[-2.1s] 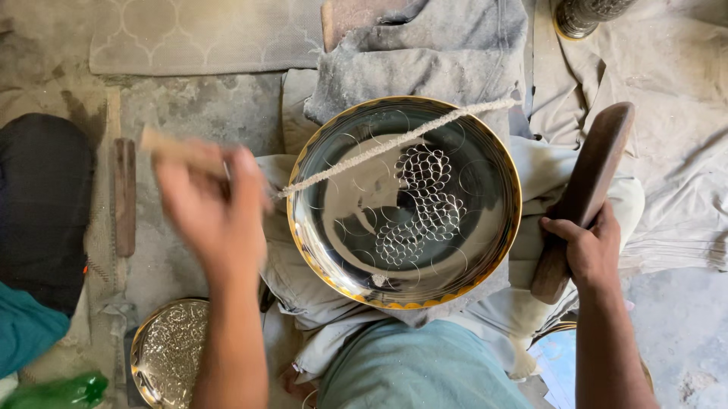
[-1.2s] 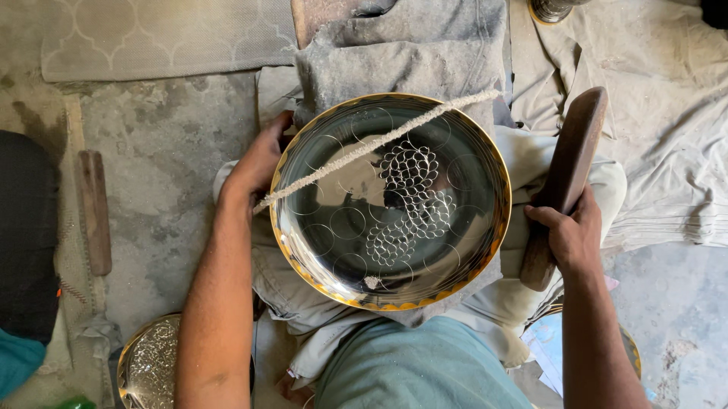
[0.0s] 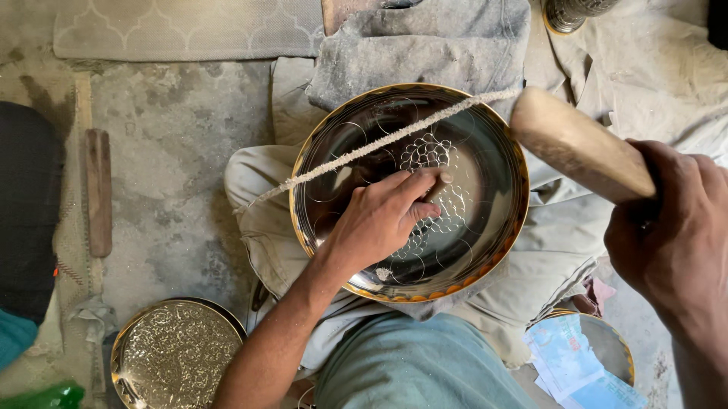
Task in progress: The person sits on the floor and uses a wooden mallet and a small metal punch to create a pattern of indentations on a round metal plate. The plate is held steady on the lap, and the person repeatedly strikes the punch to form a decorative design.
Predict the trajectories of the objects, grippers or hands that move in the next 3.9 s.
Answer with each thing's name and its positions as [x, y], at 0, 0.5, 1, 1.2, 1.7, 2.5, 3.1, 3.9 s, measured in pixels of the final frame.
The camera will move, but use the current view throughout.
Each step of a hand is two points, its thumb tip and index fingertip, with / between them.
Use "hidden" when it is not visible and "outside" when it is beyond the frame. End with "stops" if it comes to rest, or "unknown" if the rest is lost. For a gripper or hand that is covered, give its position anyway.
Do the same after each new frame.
wooden mallet stick: [597, 157] [532, 150] [485, 164] [483, 176] [591, 192] [550, 224] [614, 194] [484, 312]
small wooden-handled metal punch: [435, 189] [423, 187] [381, 231] [384, 238] [416, 188] [454, 209] [316, 206] [262, 195]
left hand: [438, 209]/[441, 172] [430, 203]/[420, 177] [406, 216]/[393, 222] [406, 220]/[392, 222] [429, 204]/[423, 174] [432, 211]/[458, 203] [343, 211]/[327, 206] [278, 199]/[263, 178]
right hand: [635, 193]/[636, 154] [586, 171]/[559, 119] [470, 167]/[425, 127] [465, 183]/[420, 142] [581, 247]/[616, 194] [567, 250]/[583, 218] [560, 246]/[597, 219] [501, 221]/[509, 211]

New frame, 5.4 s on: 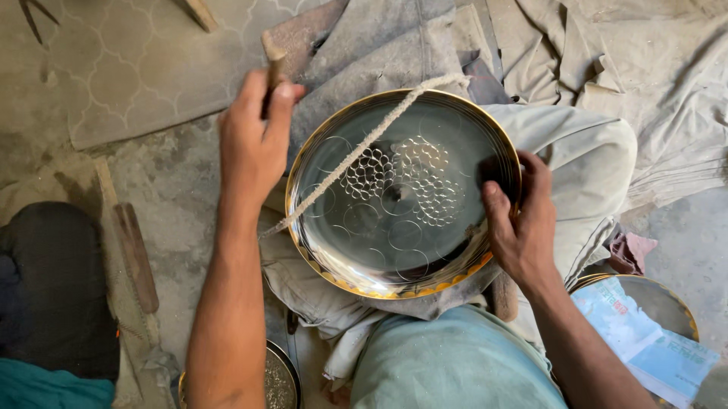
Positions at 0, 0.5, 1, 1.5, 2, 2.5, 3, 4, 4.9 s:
wooden mallet stick: [505, 295] [505, 295] [505, 295] [505, 295] [505, 295] [524, 251] [630, 209] [592, 186] [584, 170]
small wooden-handled metal punch: [274, 77] [234, 296] [283, 296] [298, 287] [324, 261] [443, 180] [459, 194] [442, 196] [416, 200]
left hand: [283, 86]/[284, 91] [248, 294]/[243, 279] [302, 300]/[296, 280] [317, 289]/[312, 274] [347, 264]/[337, 248] [444, 205]/[450, 163] [441, 206]/[458, 185] [428, 206]/[443, 184] [408, 214]/[415, 188]
right hand: [494, 185]/[520, 157] [525, 211]/[524, 196] outside outside [584, 381]/[576, 336] [506, 275]/[534, 235] [553, 262]/[588, 237] [543, 244]/[576, 215] [546, 222]/[572, 189]

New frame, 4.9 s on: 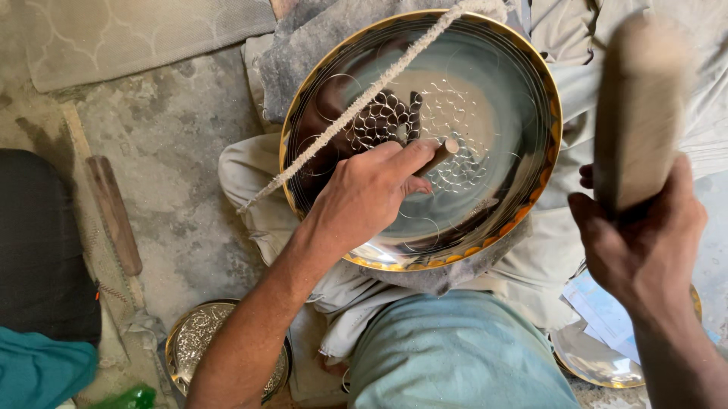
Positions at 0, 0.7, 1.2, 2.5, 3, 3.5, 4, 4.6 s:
wooden mallet stick: [639, 131] [604, 173] hidden [548, 138] [564, 134] [601, 198] [605, 249] [626, 195]
small wooden-handled metal punch: [433, 160] [550, 349] [645, 197] [386, 220] [403, 181] [448, 178] [485, 211] [458, 175]
left hand: [422, 177]/[434, 146] [661, 383]/[621, 303] outside/[671, 203] [406, 194]/[387, 193] [429, 189]/[406, 181] [446, 194]/[465, 160] [454, 205]/[487, 202] [451, 197]/[466, 159]
right hand: [583, 192]/[620, 154] [567, 197]/[585, 183] [563, 192]/[577, 177] [512, 144]/[471, 99] [589, 159]/[560, 85] [616, 222]/[621, 162] [561, 271]/[601, 247] [612, 234]/[661, 204]

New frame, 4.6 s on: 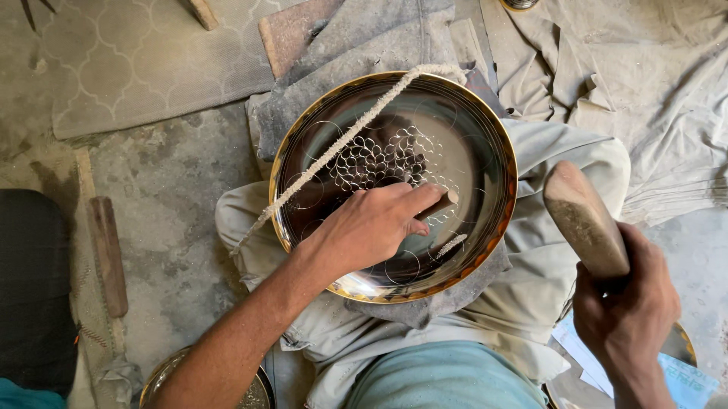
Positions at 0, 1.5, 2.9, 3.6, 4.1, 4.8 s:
wooden mallet stick: [591, 229] [509, 203] [524, 128] [563, 199] [548, 252] [579, 253]
small wooden-handled metal punch: [432, 208] [368, 254] [395, 192] [416, 199] [458, 222] [429, 228]
left hand: [427, 229]/[438, 193] [381, 237]/[371, 235] [414, 209]/[394, 186] [421, 217]/[418, 190] [429, 222]/[457, 212] [425, 243]/[429, 226]
right hand: [582, 265]/[620, 234] [480, 214]/[443, 160] [577, 169]/[562, 101] [581, 221]/[571, 169] [563, 278]/[591, 244] [553, 297]/[581, 267]

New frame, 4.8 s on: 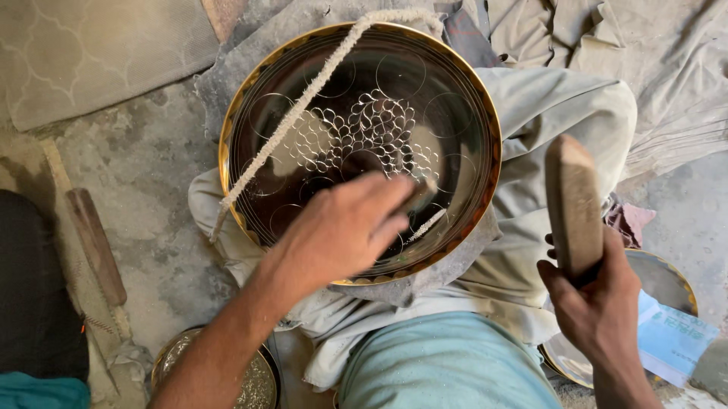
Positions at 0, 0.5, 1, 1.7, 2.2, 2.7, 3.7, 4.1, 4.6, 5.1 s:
wooden mallet stick: [574, 216] [589, 195] [559, 166] [562, 172] [614, 193] [552, 158] [501, 119] [286, 167] [401, 101] [628, 117]
small wooden-handled metal punch: [407, 204] [391, 233] [391, 195] [391, 115] [435, 180] [417, 170] [326, 199] [337, 219] [346, 180] [395, 169]
left hand: [403, 221]/[408, 202] [381, 244]/[385, 221] unknown
right hand: [546, 264]/[577, 231] [551, 247]/[585, 214] [537, 220]/[558, 190] [537, 226]/[559, 199] [557, 242]/[597, 208] [555, 209]/[568, 162] [548, 159]/[544, 104] [411, 156]/[329, 80] [514, 140]/[452, 68] [575, 190]/[612, 143]

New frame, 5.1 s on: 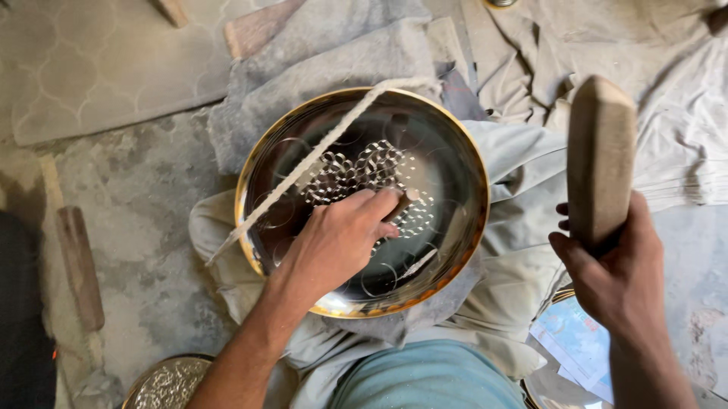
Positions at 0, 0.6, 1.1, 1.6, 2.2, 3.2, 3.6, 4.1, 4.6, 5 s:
wooden mallet stick: [599, 176] [606, 218] [587, 205] [596, 192] [466, 168] [379, 178] [515, 210] [526, 222] [496, 145] [473, 138]
small wooden-handled metal punch: [397, 208] [368, 200] [363, 199] [410, 210] [373, 210] [343, 231] [376, 210] [426, 225] [389, 208] [373, 208]
left hand: [390, 222]/[392, 201] [384, 224]/[373, 195] [382, 224]/[365, 192] [402, 229]/[412, 195] [382, 225]/[372, 201] [368, 228]/[348, 229] [386, 225]/[374, 198] [392, 221]/[422, 212] [381, 227]/[389, 197] [377, 228]/[373, 196]
right hand: [556, 236]/[587, 197] [558, 258]/[587, 225] [542, 251]/[570, 214] [546, 249]/[583, 212] [523, 192]/[498, 148] [479, 205]/[417, 142] [538, 249]/[542, 194] [535, 255]/[564, 225] [531, 203]/[520, 157] [526, 168]/[511, 119]

